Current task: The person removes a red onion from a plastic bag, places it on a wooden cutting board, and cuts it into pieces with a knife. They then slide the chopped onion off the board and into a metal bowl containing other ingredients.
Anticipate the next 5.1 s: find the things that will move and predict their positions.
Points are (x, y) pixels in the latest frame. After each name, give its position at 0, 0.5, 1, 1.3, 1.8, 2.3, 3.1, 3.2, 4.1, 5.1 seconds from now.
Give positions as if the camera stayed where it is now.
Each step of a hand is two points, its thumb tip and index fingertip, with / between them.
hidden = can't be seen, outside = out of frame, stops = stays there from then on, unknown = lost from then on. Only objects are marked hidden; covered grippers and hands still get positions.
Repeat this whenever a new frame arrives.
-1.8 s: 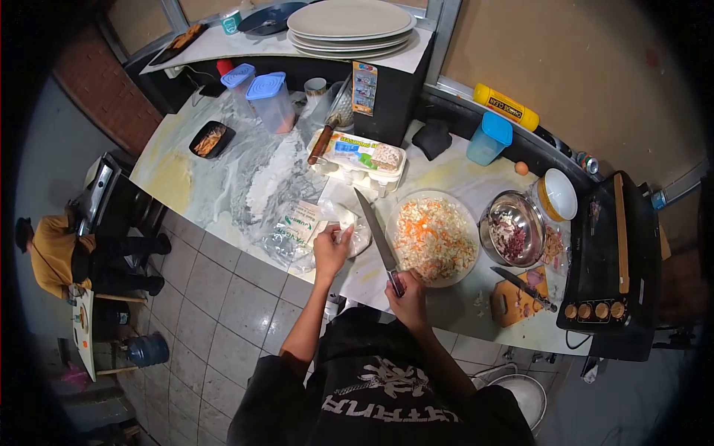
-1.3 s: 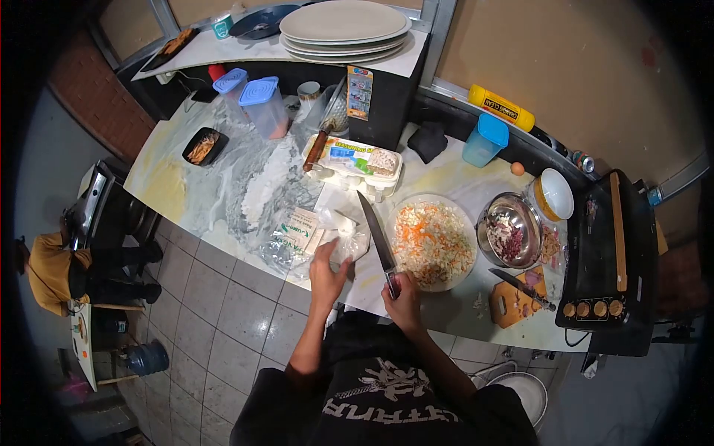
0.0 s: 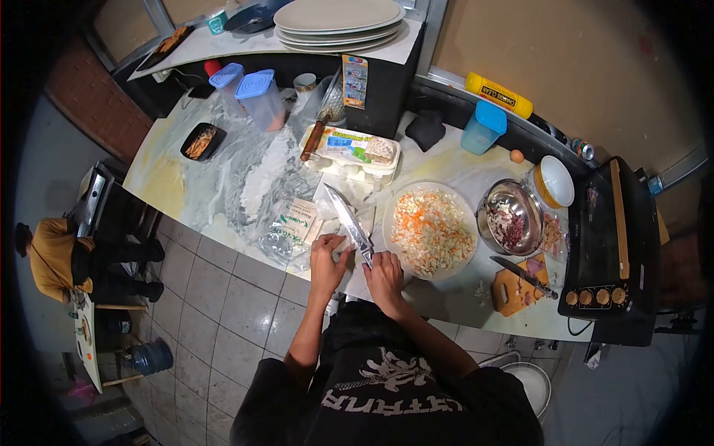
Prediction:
black-handled knife: (524, 275) (524, 275) (524, 275) (524, 275) (525, 280) (524, 282) (519, 278) (520, 278) (517, 276) (508, 288)
red onion: (533, 265) (533, 265) (533, 265) (533, 265) (535, 266) (538, 266) (530, 279) (532, 281) (539, 285) (504, 282)
left hand: (349, 248)/(344, 237) (355, 237)/(355, 229) (477, 269)/(484, 257) (494, 298)/(499, 287) (549, 280)/(553, 265) (540, 272)/(545, 263) (533, 265)/(536, 265) (536, 269)/(537, 266) (545, 277)/(542, 270) (517, 286)/(510, 270)
right hand: (365, 267)/(373, 260) (401, 271)/(409, 258) (483, 308)/(487, 305) (526, 314)/(526, 310) (544, 299)/(547, 291) (542, 295)/(547, 287) (542, 294)/(546, 286) (540, 294)/(545, 285) (539, 291)/(542, 285) (534, 308)/(534, 306)

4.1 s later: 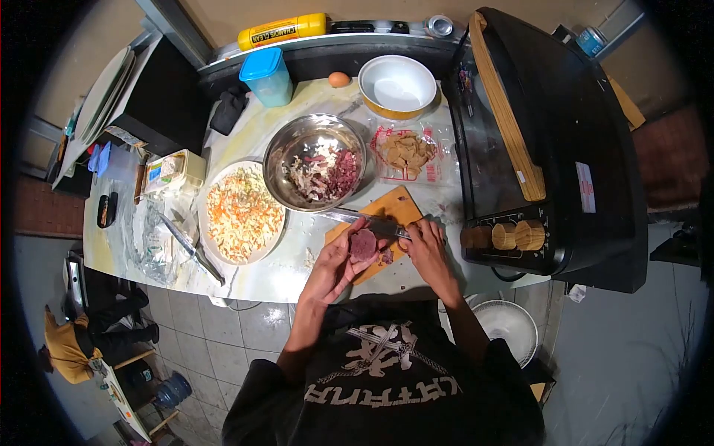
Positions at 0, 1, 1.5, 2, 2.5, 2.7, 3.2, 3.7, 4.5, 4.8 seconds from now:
black-handled knife: (379, 225) (364, 245) (371, 263) (385, 246) (383, 245) (396, 235) (407, 234) (397, 232) (408, 229) (406, 229)
red onion: (363, 244) (311, 251) (317, 261) (335, 267) (333, 264) (337, 262) (330, 263) (334, 269) hidden hidden
left hand: (344, 237)/(364, 220) (320, 254)/(314, 234) (326, 257)/(323, 241) (347, 263)/(344, 257) (348, 266)/(343, 253) (349, 261)/(344, 256) (352, 261)/(344, 252) (355, 273)/(343, 264) (376, 272)/(347, 222) (378, 276)/(348, 222)
right hand: (406, 241)/(410, 231) (397, 269)/(405, 262) (395, 288)/(404, 286) (406, 268)/(414, 268) (412, 273)/(420, 274) (422, 269)/(429, 272) (427, 271)/(435, 274) (419, 269)/(428, 274) (426, 265)/(435, 269) (424, 265)/(432, 270)

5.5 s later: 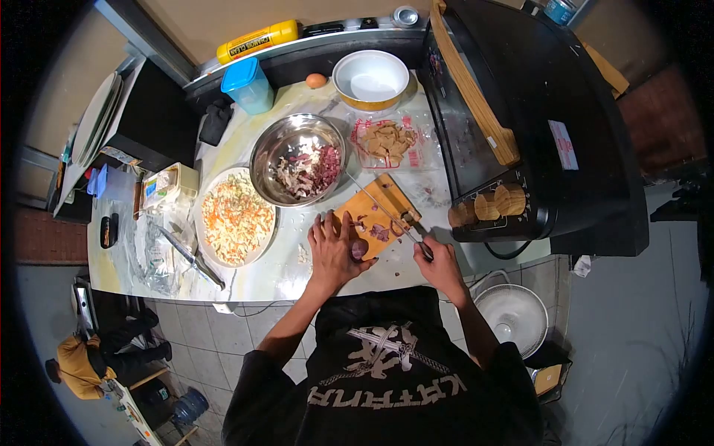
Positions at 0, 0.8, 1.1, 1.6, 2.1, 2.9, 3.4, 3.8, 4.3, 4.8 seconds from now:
black-handled knife: (393, 216) (390, 216) (362, 217) (291, 199) (274, 198) (299, 169) (308, 159) (308, 168) (322, 170) (355, 176)
wooden cutting board: (369, 220) (360, 224) (343, 236) (271, 196) (269, 168) (256, 182) (257, 183) (260, 195) (261, 202) (345, 235)
red onion: (358, 249) (344, 250) (322, 271) (250, 237) (250, 207) (242, 214) (240, 220) (242, 233) (243, 243) (321, 273)
red onion scraps: (379, 232) (371, 236) (354, 253) (280, 208) (277, 180) hidden hidden hidden hidden hidden
left hand: (369, 264)/(343, 213) (360, 268)/(334, 219) (343, 285)/(313, 240) (277, 249)/(242, 221) (271, 220)/(241, 194) (262, 226)/(234, 204) (260, 230)/(233, 207) (263, 246)/(236, 221) (266, 254)/(236, 232) (343, 286)/(318, 260)
right hand: (413, 249)/(423, 252) (417, 247)/(428, 252) (400, 247)/(412, 251) (332, 225)/(351, 233) (310, 218)/(330, 225) (327, 188)/(341, 195) (335, 182)/(348, 191) (332, 187)/(347, 198) (345, 193)/(359, 201) (390, 211)/(404, 221)

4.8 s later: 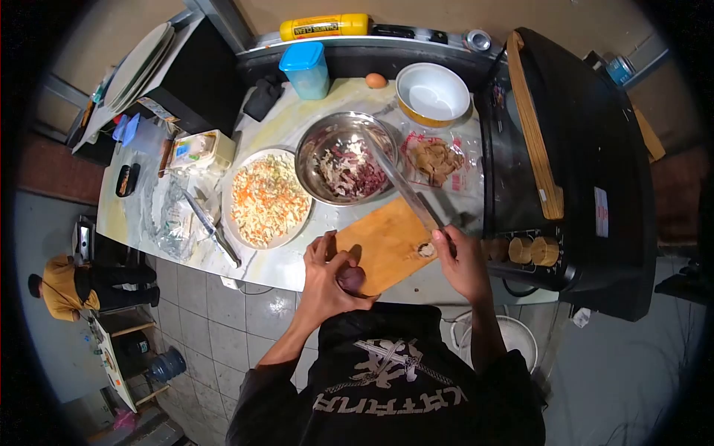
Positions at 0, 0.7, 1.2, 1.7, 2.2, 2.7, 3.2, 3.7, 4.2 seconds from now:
black-handled knife: (407, 192) (427, 243) (411, 247) (411, 239) (405, 239) (411, 227) (415, 225) (415, 223) (406, 224)
wooden cutting board: (382, 245) (407, 237) stops
red onion: (351, 278) (382, 252) (382, 251) (384, 248) (389, 247) (392, 244) (393, 245) (404, 243) (400, 244)
left hand: (369, 295)/(352, 265) (385, 270)/(389, 237) (383, 264)/(383, 239) (392, 259)/(380, 235) (393, 260)/(389, 232) (395, 253)/(395, 229) (398, 251)/(397, 235) (401, 242)/(405, 229) (385, 235)/(404, 226)
right hand: (434, 234)/(443, 246) (442, 282)/(442, 291) (434, 279)/(441, 281) (433, 265)/(439, 268) (426, 267)/(434, 271) (428, 257)/(435, 261) (430, 259)/(436, 263) (431, 260)/(435, 264) (429, 258)/(434, 271)

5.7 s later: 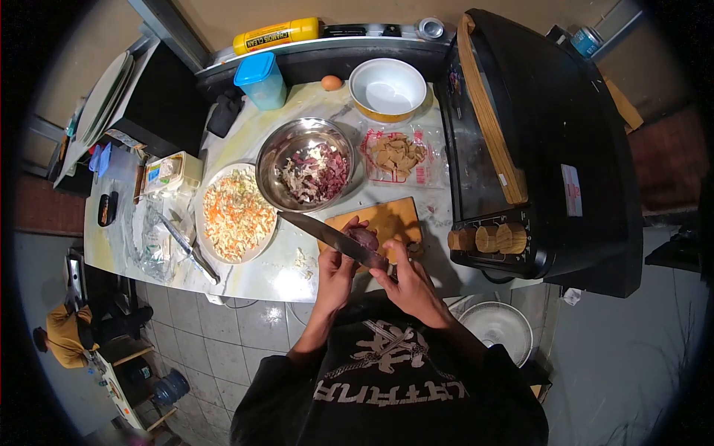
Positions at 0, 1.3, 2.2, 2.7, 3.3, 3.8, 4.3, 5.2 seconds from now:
black-handled knife: (345, 243) (339, 255) (330, 262) (340, 245) (326, 268) (326, 268) (324, 279) (323, 280)
red onion: (364, 240) (363, 243) (364, 254) (368, 252) (361, 250) (355, 253) (354, 257) (352, 259)
left hand: (356, 246)/(357, 220) (352, 245)/(359, 225) (362, 264)/(361, 237) (357, 270)/(359, 241) (366, 268)/(359, 236) (358, 266)/(353, 243) (359, 277)/(352, 246) (352, 276)/(349, 247)
right hand: (374, 269)/(387, 243) (369, 282)/(379, 236) (362, 285)/(375, 236) (365, 278)/(376, 236) (362, 290)/(378, 234) (365, 291)/(375, 237) (364, 299)/(374, 238) (361, 297)/(371, 239)

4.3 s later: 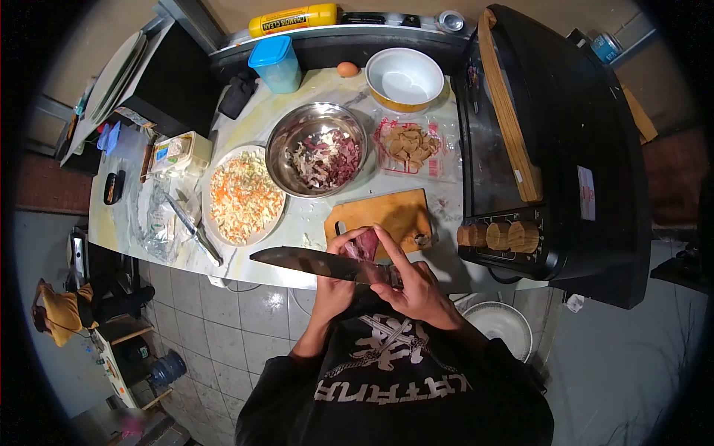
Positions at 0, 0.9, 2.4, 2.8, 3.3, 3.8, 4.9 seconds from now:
black-handled knife: (329, 265) (329, 266) (327, 259) (330, 260) (330, 259) (332, 266) (336, 249)
red onion: (361, 245) (360, 247) (370, 248) (365, 246) (369, 248) (363, 249) (378, 253)
left hand: (365, 266)/(360, 234) (358, 265)/(357, 234) (371, 265)/(364, 239) (369, 264)/(361, 239) (370, 262)/(364, 240) (369, 264)/(358, 236) (377, 268)/(367, 246)

